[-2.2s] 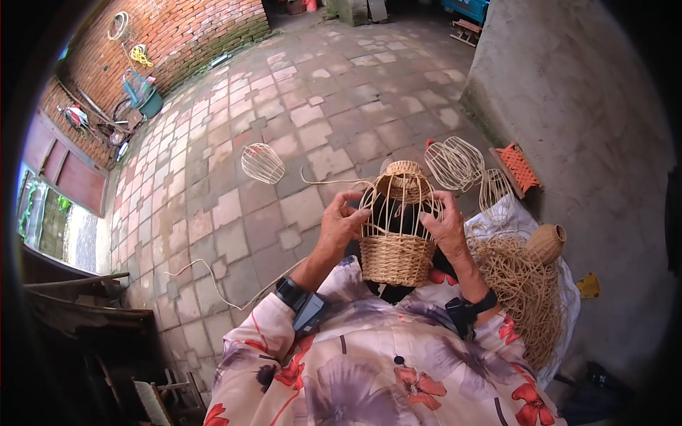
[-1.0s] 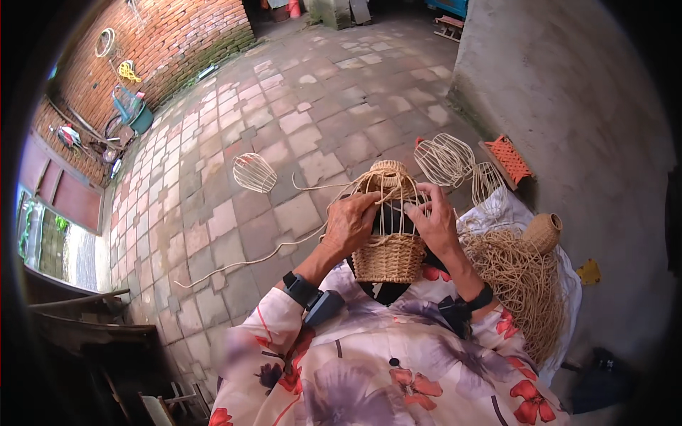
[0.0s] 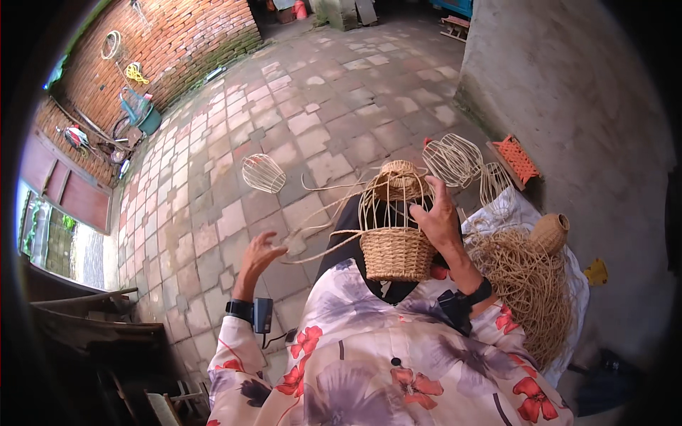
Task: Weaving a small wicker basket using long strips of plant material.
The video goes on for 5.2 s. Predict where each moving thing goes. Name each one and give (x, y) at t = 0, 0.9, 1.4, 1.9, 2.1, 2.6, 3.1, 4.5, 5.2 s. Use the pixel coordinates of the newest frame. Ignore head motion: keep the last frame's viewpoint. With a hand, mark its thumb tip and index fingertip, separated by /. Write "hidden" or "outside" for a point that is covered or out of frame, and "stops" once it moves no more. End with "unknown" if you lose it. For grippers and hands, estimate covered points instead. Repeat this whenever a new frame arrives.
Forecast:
partly woven wicker basket: (396, 226) (396, 228) (395, 228) (398, 227) (398, 228) (406, 214) (404, 216) (386, 207) (398, 218)
long wicker weaving strand: (314, 256) (326, 227) (291, 220) (309, 274) (326, 252) (326, 240) (349, 215) (348, 256) (320, 260)
left hand: (280, 249)/(271, 239) (309, 208)/(307, 200) (225, 256)/(224, 261) (219, 288)/(215, 284) (303, 239)/(306, 232) (296, 225)/(295, 223) (361, 235)/(362, 230) (338, 221)/(337, 217) (272, 235)/(273, 232)
right hand: (415, 206)/(428, 178) (415, 210)/(429, 185) (417, 210)/(430, 186) (423, 210)/(437, 188) (418, 211)/(432, 188) (439, 199)/(449, 183) (443, 199)/(447, 187) (428, 206)/(413, 200) (423, 219)/(430, 209)

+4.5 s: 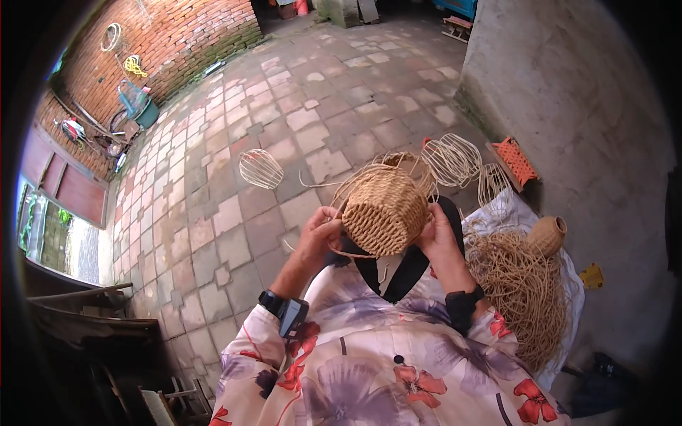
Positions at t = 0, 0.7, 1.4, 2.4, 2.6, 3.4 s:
partly woven wicker basket: (386, 206) (397, 217) (399, 217) (396, 217) (397, 219) (393, 222)
long wicker weaving strand: (346, 253) (318, 257) (333, 219) (348, 193) (355, 196) (332, 203)
left hand: (338, 218)/(337, 214) (270, 231)/(271, 228) (370, 248)/(370, 251) (380, 214)/(388, 204) (386, 220)/(396, 208) (322, 220)/(328, 216)
right hand: (428, 206)/(413, 200) (422, 218)/(430, 209) (425, 219)/(431, 207) (434, 203)/(446, 191) (413, 197)/(427, 176) (418, 205)/(426, 181)

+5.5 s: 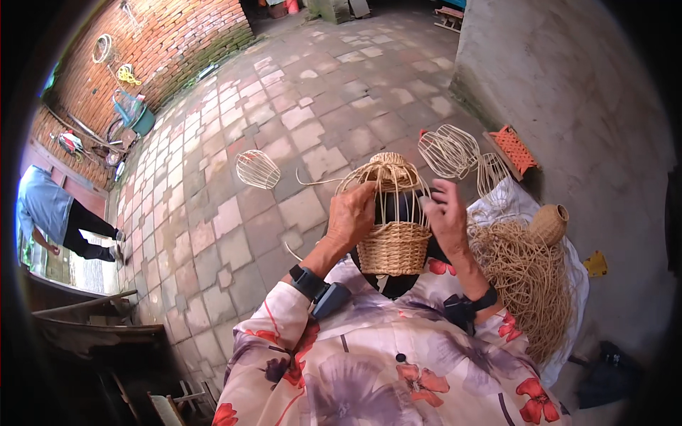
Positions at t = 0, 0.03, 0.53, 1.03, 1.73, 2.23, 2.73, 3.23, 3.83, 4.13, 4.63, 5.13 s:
long wicker weaving strand: (354, 175) (355, 174) (355, 209) (277, 253) (361, 148) (365, 164) (382, 275) (388, 294) (411, 290) (411, 289) (280, 237) (325, 236)
left hand: (370, 197)/(375, 189) (373, 197)/(377, 188) (326, 219)/(322, 204) (204, 263)/(206, 263) (371, 204)/(372, 201) (372, 206)/(376, 202) (366, 203)/(365, 187) (373, 206)/(374, 205) (376, 202)/(380, 190) (359, 208)/(364, 193) (215, 231)/(215, 224) (264, 209)/(277, 205)
right hand: (422, 201)/(434, 185) (418, 201)/(432, 183) (409, 199)/(426, 172) (417, 202)/(427, 180) (417, 206)/(427, 186) (390, 199)/(406, 166) (415, 205)/(424, 176) (419, 208)/(426, 182) (413, 200)/(427, 178) (413, 203)/(424, 180) (416, 206)/(425, 181) (423, 210)/(429, 187)

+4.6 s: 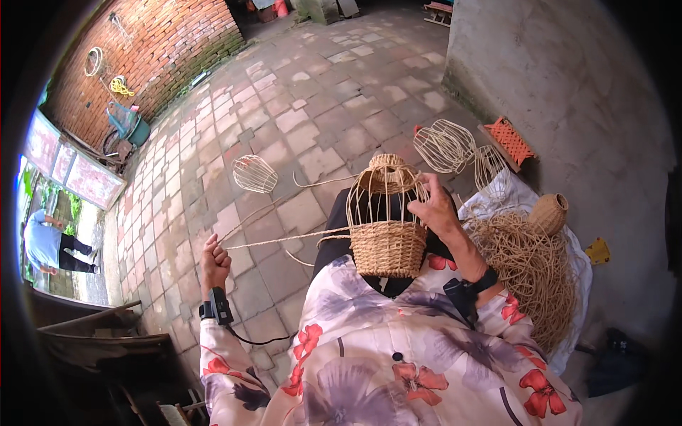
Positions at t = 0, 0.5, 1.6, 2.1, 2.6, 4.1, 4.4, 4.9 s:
long wicker weaving strand: (279, 241) (323, 237) (317, 247) (339, 161) (337, 232) (311, 239) (315, 241) (315, 248)
left hand: (214, 239)/(213, 231) (261, 214)/(274, 209) (291, 197)/(298, 192) (368, 201)/(371, 194) (350, 194)/(353, 186) (265, 248)/(265, 240) (271, 252)/(273, 247) (271, 242)/(270, 238)
right hand: (412, 202)/(420, 177) (420, 206)/(424, 183) (420, 205)/(421, 195) (428, 200)/(433, 187) (414, 198)/(417, 176) (416, 204)/(417, 185) (416, 200)/(412, 182) (397, 193)/(397, 174)

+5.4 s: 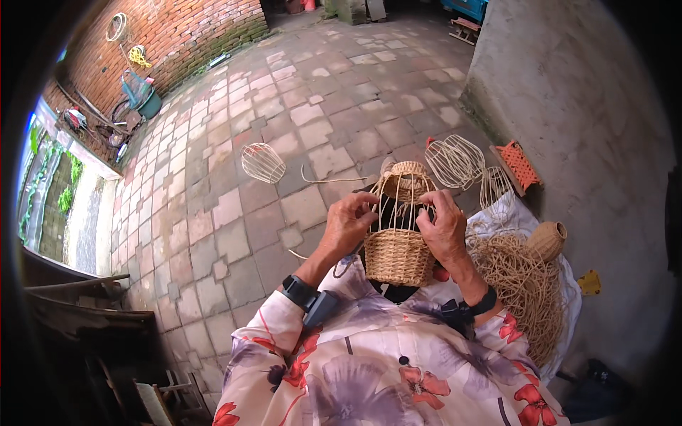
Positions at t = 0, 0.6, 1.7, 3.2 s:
long wicker weaving strand: (343, 268) (365, 251) (383, 253) (348, 179)
left hand: (373, 216)/(374, 204) (377, 214)/(379, 195) (380, 207)/(387, 186) (316, 191)/(315, 192)
right hand: (425, 212)/(426, 200) (430, 213)/(434, 205) (411, 212)/(430, 182) (423, 220)/(440, 195)

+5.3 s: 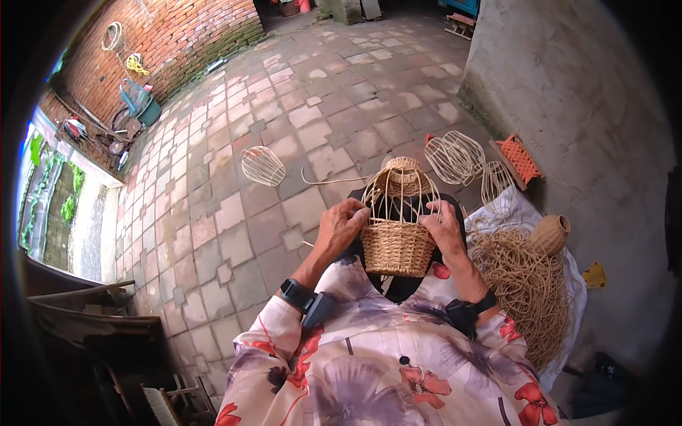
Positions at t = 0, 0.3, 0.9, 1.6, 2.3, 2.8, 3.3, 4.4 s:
partly woven wicker basket: (399, 220) (399, 220) (401, 219) (397, 222) (401, 210) (410, 210) (401, 224) (396, 227)
long wicker weaving strand: (371, 190) (367, 194) (369, 172) (351, 196) (345, 182) (369, 160) (340, 202) (354, 168)
left hand: (363, 212)/(363, 212) (364, 208)/(362, 205) (375, 203)/(382, 189) (330, 203)/(336, 197) (360, 223)/(360, 217) (276, 241)/(277, 239) (353, 229)/(359, 232) (388, 196)/(382, 198)
right hand: (422, 220)/(429, 207) (423, 220)/(429, 208) (424, 196)/(440, 184) (412, 202)/(421, 178) (426, 193)/(440, 175) (448, 190)/(452, 180) (431, 206)/(439, 187) (419, 207)/(426, 188)

